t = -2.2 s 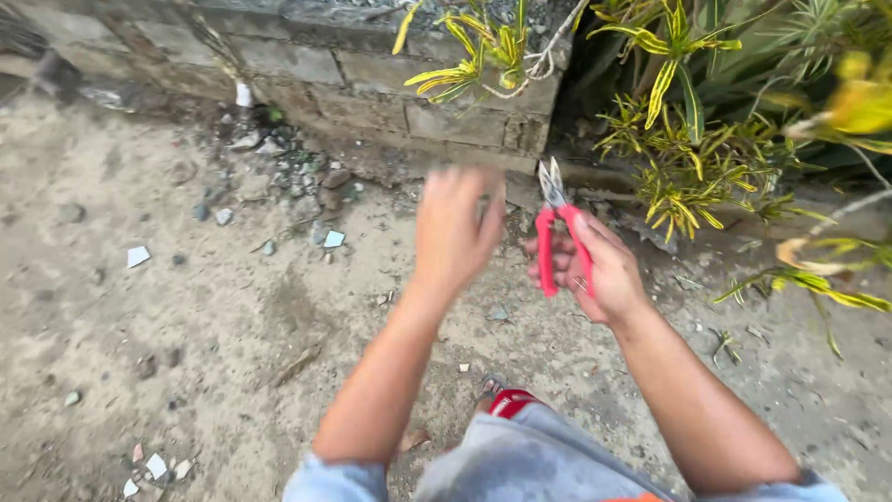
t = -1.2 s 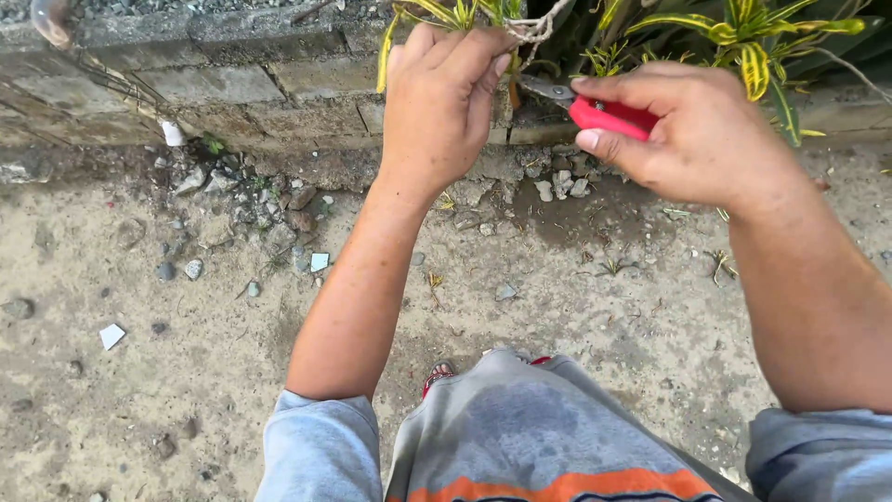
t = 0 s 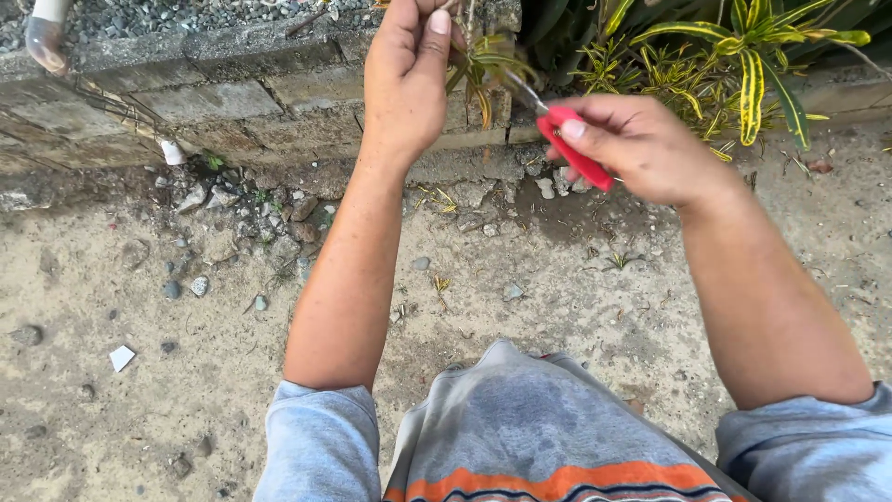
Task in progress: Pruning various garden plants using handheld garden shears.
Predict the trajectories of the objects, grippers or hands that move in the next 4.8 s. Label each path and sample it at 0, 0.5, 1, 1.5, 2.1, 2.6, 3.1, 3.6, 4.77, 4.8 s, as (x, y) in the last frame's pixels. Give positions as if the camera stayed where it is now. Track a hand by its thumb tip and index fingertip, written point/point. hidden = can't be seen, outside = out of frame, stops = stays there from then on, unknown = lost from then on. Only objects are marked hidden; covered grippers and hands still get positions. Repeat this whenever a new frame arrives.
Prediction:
red-handled garden shears: (557, 128) (530, 197) (612, 184) (513, 253) (380, 212) (297, 123) (360, 24) outside (409, 39) (407, 37)
left hand: (443, 14)/(458, 3) (463, 33)/(473, 26) (537, 173)/(538, 138) (441, 269)/(438, 258) (352, 242)/(354, 238) (263, 132)/(270, 132) (305, 7)/(308, 10) outside outside outside
right hand: (568, 126)/(544, 120) (516, 216)/(520, 182) (631, 187)/(614, 161) (519, 257)/(509, 241) (381, 213)/(378, 205) (293, 121)/(302, 115) (349, 26)/(373, 21) outside (401, 32)/(420, 43) (399, 30)/(420, 40)

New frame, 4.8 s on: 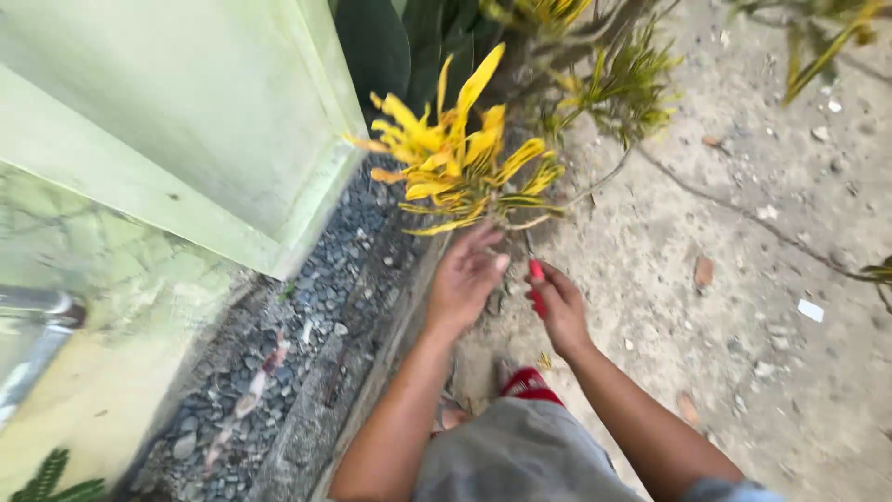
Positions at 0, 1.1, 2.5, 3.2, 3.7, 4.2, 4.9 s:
red-handled garden shears: (535, 275) (792, 174) outside outside outside outside outside
left hand: (502, 262)/(489, 225) (520, 198)/(531, 200) outside outside outside outside outside
right hand: (538, 279)/(535, 263) (792, 204)/(802, 144) outside outside outside outside outside

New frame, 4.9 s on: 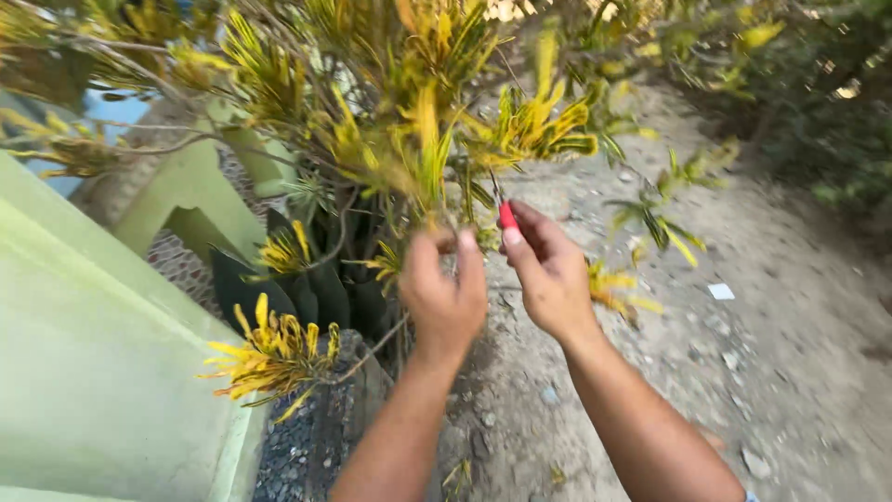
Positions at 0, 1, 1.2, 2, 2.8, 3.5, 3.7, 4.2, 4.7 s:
red-handled garden shears: (506, 215) (735, 272) (752, 277) (685, 221) (779, 135) (805, 50) (805, 34) (656, 38) (550, 34)
left hand: (469, 234)/(458, 238) (694, 320)/(694, 308) (693, 320)/(693, 315) (604, 249)/(597, 243) (740, 161)/(741, 163) (753, 76)/(755, 79) (762, 57)/(762, 62) (630, 64)/(632, 68) (544, 51)/(547, 55)
right hand: (511, 233)/(513, 206) (738, 282)/(736, 255) (765, 279)/(743, 265) (699, 211)/(676, 211) (789, 135)/(771, 135) (806, 53)/(802, 53) (806, 34)/(802, 35) (661, 37)/(652, 38) (556, 32)/(546, 35)

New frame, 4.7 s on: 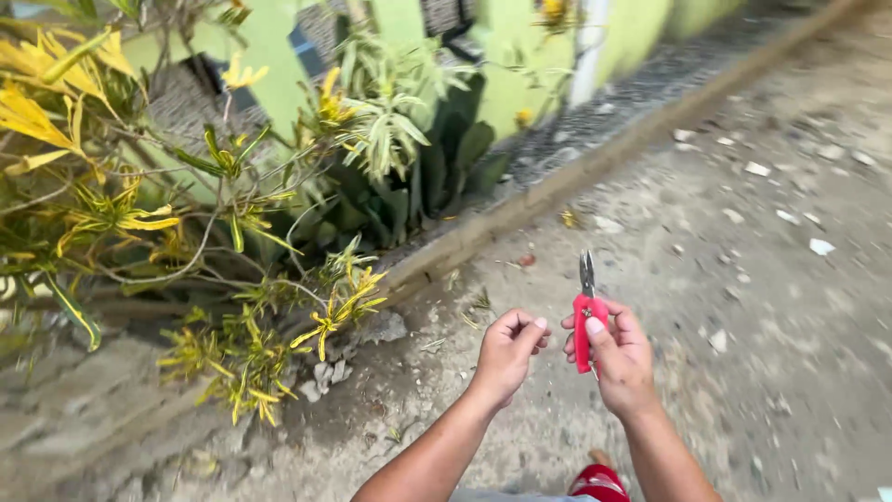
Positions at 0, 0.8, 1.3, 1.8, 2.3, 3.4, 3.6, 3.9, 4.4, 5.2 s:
red-handled garden shears: (590, 314) (494, 108) (428, 30) outside outside (427, 105) (424, 115) (404, 119) (399, 100) (404, 99)
left hand: (540, 325)/(541, 335) (477, 109)/(472, 106) (387, 10)/(377, 6) outside outside (401, 134)/(387, 164) (368, 141)/(359, 165) (365, 152)/(353, 173) (413, 136)/(413, 145) (379, 123)/(368, 116)
right hand: (595, 325)/(587, 305) (503, 98)/(485, 107) (431, 14)/(420, 29) outside outside (426, 93)/(422, 111) (425, 104)/(420, 120) (407, 109)/(400, 124) (402, 97)/(391, 106) (410, 96)/(397, 99)

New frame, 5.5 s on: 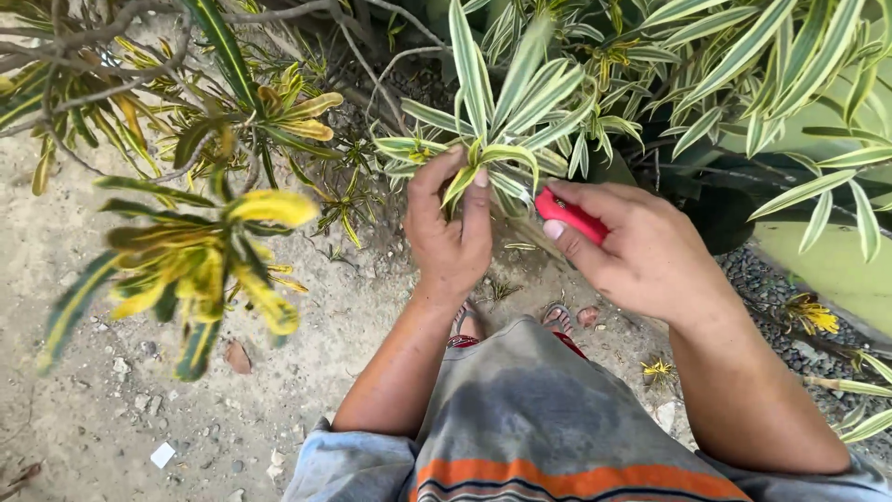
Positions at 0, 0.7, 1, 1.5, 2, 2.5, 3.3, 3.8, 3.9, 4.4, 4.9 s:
red-handled garden shears: (555, 209) (556, 222) (580, 244) (653, 175) (655, 172) (717, 223) (489, 285) (419, 270) (442, 277) (566, 68) outside
left hand: (481, 177)/(455, 153) (473, 188)/(453, 168) (465, 198)/(443, 177) (517, 243)/(496, 229) (522, 219)/(505, 196) (514, 283)/(494, 277) (448, 284)/(448, 280) (387, 274)/(388, 265) (388, 247)/(388, 237) (468, 93)/(452, 87) (456, 76)/(459, 75)
right hand: (555, 234)/(559, 189) (551, 249)/(556, 201) (579, 269)/(572, 218) (611, 217)/(629, 160) (615, 210)/(636, 169) (706, 234)/(696, 207) (494, 290)/(483, 277) (417, 275)/(414, 254) (434, 250)/(434, 227) (550, 73)/(559, 53) outside

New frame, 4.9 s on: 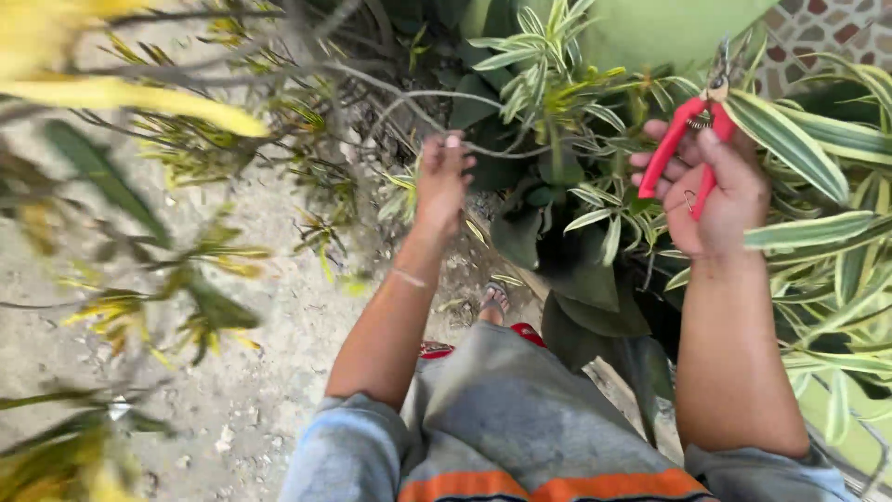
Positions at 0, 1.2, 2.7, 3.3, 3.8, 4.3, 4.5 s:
red-handled garden shears: (700, 128) (715, 159) (423, 205) (573, 208) (577, 180) (553, 163) (554, 162)
left hand: (456, 140)/(461, 137) (452, 24)/(451, 43) (359, 137)/(363, 118) (420, 152)/(426, 127) (502, 170)/(494, 145) (486, 122)/(491, 125) (487, 123)/(492, 126)
right hand: (713, 135)/(695, 106) (741, 166)/(717, 139) (415, 212)/(420, 196) (572, 214)/(571, 195) (557, 199)/(586, 163) (546, 183)/(568, 149) (539, 185)/(567, 142)

